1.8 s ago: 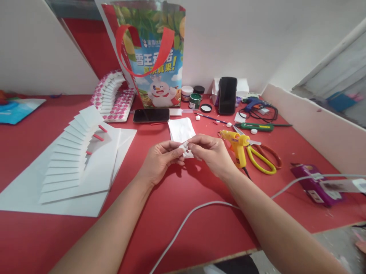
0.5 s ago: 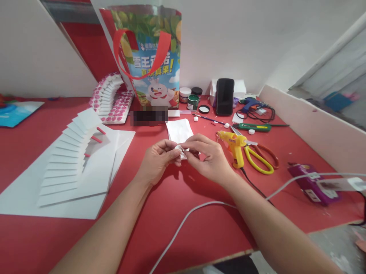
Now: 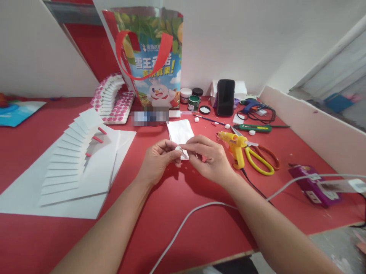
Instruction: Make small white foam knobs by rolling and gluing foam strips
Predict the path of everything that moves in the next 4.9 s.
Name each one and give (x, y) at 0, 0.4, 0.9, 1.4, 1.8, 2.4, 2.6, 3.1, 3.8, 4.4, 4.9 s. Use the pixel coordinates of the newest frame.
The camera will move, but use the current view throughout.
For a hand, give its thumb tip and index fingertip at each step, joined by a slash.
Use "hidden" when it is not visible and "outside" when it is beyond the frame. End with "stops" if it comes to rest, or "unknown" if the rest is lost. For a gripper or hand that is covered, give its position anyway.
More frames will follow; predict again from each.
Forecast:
left hand: (182, 151)/(178, 150) (183, 151)/(178, 150) (182, 150)/(176, 149) (183, 149)/(175, 150) (180, 146)/(173, 147) (180, 148)/(177, 141) (178, 147)/(176, 143) (180, 147)/(175, 147) (171, 136)/(183, 143) (183, 148)/(182, 144) (182, 147)/(179, 145)
right hand: (190, 153)/(179, 149) (191, 155)/(178, 150) (192, 153)/(178, 150) (191, 156)/(176, 151) (193, 157)/(175, 151) (185, 156)/(173, 147) (181, 160)/(173, 150) (177, 156)/(176, 149) (183, 154)/(178, 149) (185, 155)/(179, 150) (190, 151)/(188, 146)

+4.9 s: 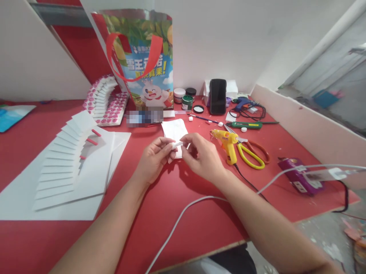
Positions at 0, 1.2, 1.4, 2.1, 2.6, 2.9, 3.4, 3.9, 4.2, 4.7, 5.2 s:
small rolled white foam strip: (176, 145) (167, 140) (168, 139) (163, 138) (164, 139) (166, 141) (168, 142) (169, 143) (169, 142) (184, 152) (180, 152)
scissors with yellow and red handles: (245, 148) (261, 130) (288, 109) (195, 162) (193, 161) (194, 161) (193, 162) (193, 163) (193, 163) (205, 180) (210, 154)
left hand: (175, 145)/(173, 144) (169, 142)/(168, 138) (169, 142)/(168, 138) (165, 140)/(161, 138) (169, 143)/(166, 140) (170, 143)/(167, 141) (171, 143)/(168, 141) (172, 144)/(167, 142) (173, 144)/(169, 143) (187, 154)/(182, 151) (182, 154)/(182, 148)
right hand: (184, 149)/(182, 144) (256, 136)/(263, 127) (260, 120)/(271, 109) (181, 181)/(188, 153) (179, 181)/(188, 149) (179, 181)/(189, 150) (179, 175)/(189, 157) (181, 171)/(189, 158) (183, 170)/(190, 159) (193, 184)/(201, 177) (206, 153)/(212, 157)

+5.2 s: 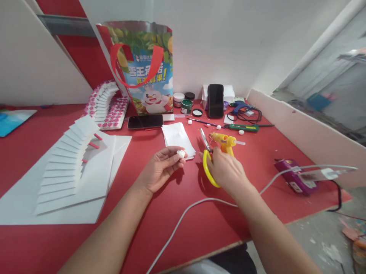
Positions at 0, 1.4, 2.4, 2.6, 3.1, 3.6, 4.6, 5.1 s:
small rolled white foam strip: (181, 154) (179, 153) (170, 144) stops
scissors with yellow and red handles: (209, 155) (201, 160) stops
yellow hot glue gun: (225, 142) (225, 143) (205, 146) (204, 146) (204, 146) (204, 146) (204, 145) (230, 132)
left hand: (182, 156)/(182, 150) (179, 154)/(178, 149) (171, 145)/(168, 140) (170, 146)/(167, 141) (172, 146)/(168, 141) (172, 146)/(168, 141) (172, 146)/(167, 140) (169, 146)/(166, 140)
right hand: (205, 155)/(211, 158) (221, 151)/(228, 155) (197, 152)/(191, 152) (196, 152)/(191, 153) (195, 153)/(193, 158) (196, 153)/(193, 155) (196, 153)/(195, 156) (219, 135)/(225, 145)

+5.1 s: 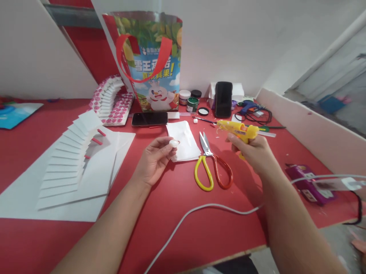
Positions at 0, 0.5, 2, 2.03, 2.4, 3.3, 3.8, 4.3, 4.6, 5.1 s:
yellow hot glue gun: (240, 133) (242, 140) stops
left hand: (174, 145)/(171, 139) (177, 148)/(175, 142) (176, 146)/(173, 142) (176, 146)/(173, 142) (176, 146)/(173, 143) (178, 150)/(179, 145) (175, 146)/(173, 141) (175, 147)/(173, 143) (178, 147)/(175, 144) (181, 148)/(178, 145)
right hand: (228, 136)/(233, 147) (231, 147)/(243, 156) (189, 150)/(174, 144) (189, 150)/(174, 144) (190, 150)/(174, 146) (191, 149)/(181, 147) (186, 151)/(175, 146) (185, 152)/(176, 148) (179, 153)/(179, 149) (180, 151)/(181, 151)

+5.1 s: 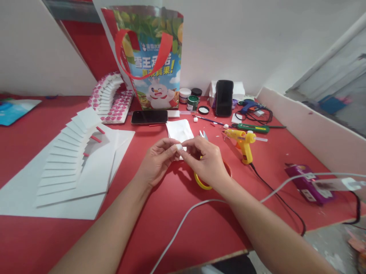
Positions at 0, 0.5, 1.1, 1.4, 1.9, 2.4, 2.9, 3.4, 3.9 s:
scissors with yellow and red handles: (208, 161) (208, 161) (208, 161) (208, 161) (208, 161) (208, 161) (208, 161) (211, 158) (220, 155)
left hand: (181, 147)/(178, 144) (181, 148)/(178, 143) (182, 147)/(180, 140) (182, 146)/(180, 142) (176, 142)/(175, 143) (173, 140)/(175, 145) (175, 141)/(173, 146) (179, 148)/(176, 141) (179, 145)/(176, 142)
right hand: (180, 150)/(181, 150) (180, 150)/(179, 149) (182, 151)/(182, 147) (186, 144)/(189, 145) (191, 137)/(202, 148) (187, 139)/(200, 153) (193, 145)/(206, 154) (209, 163)/(215, 156) (205, 158)/(212, 143)

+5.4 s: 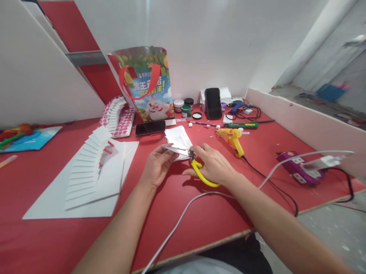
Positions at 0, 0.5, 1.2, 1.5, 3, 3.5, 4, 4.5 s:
scissors with yellow and red handles: (195, 160) (194, 159) (194, 159) (194, 159) (207, 142) (196, 154) (194, 156) (194, 156)
right hand: (182, 172)/(191, 154) (182, 170)/(191, 155) (183, 166)/(192, 154) (184, 166)/(192, 154) (201, 147)/(207, 138) (187, 169)/(194, 148) (186, 167)/(192, 150) (186, 166)/(192, 151)

